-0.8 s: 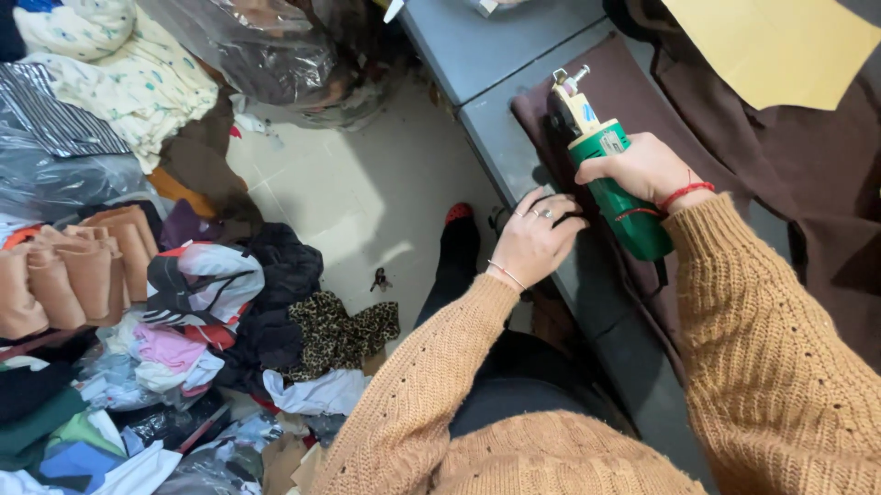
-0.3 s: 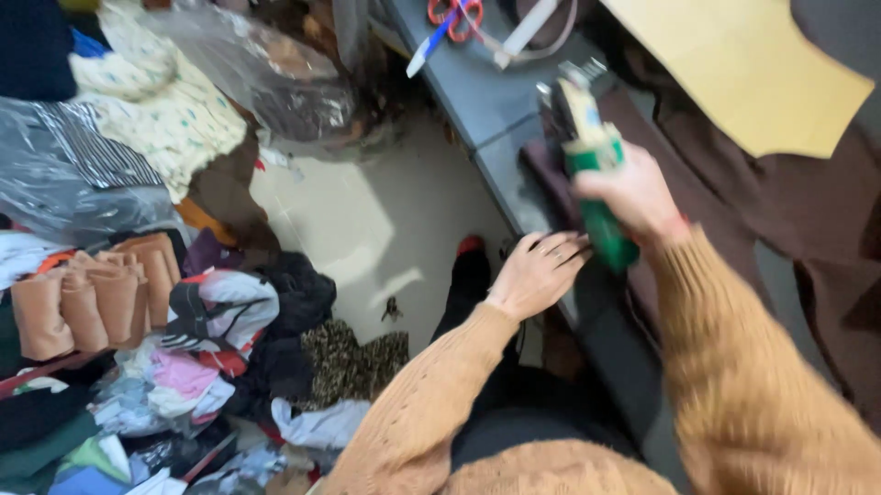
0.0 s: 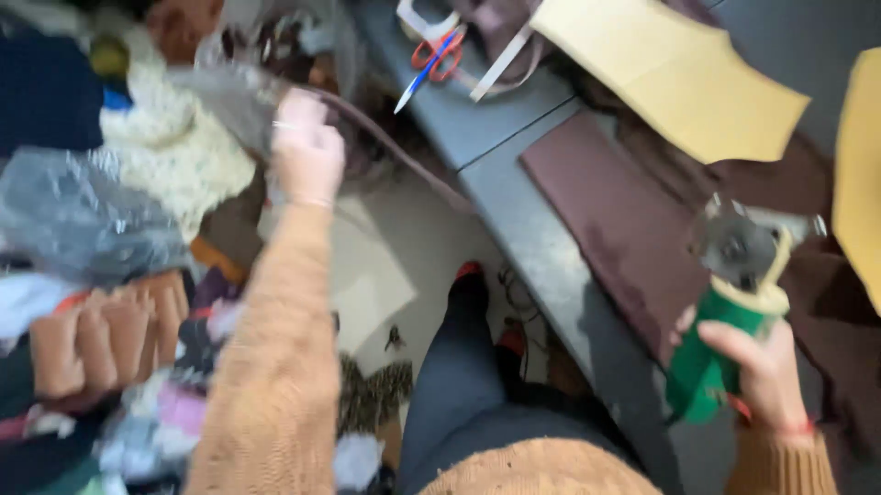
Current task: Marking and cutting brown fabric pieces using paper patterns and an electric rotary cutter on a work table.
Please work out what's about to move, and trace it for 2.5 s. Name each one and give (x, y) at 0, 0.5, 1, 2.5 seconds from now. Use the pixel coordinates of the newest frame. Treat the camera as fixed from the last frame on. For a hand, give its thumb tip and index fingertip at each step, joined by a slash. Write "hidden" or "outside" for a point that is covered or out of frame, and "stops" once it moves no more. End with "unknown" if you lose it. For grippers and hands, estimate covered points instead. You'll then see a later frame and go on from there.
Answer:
green electric rotary cutter: (734, 305) outside outside hidden
cut brown fabric piece: (622, 227) (622, 227) (691, 259) (750, 108)
left hand: (324, 130)/(327, 106) (513, 117)/(485, 89) (561, 127)/(552, 113) outside
right hand: (710, 335)/(703, 306) (792, 489)/outside outside (808, 273)/(842, 263)

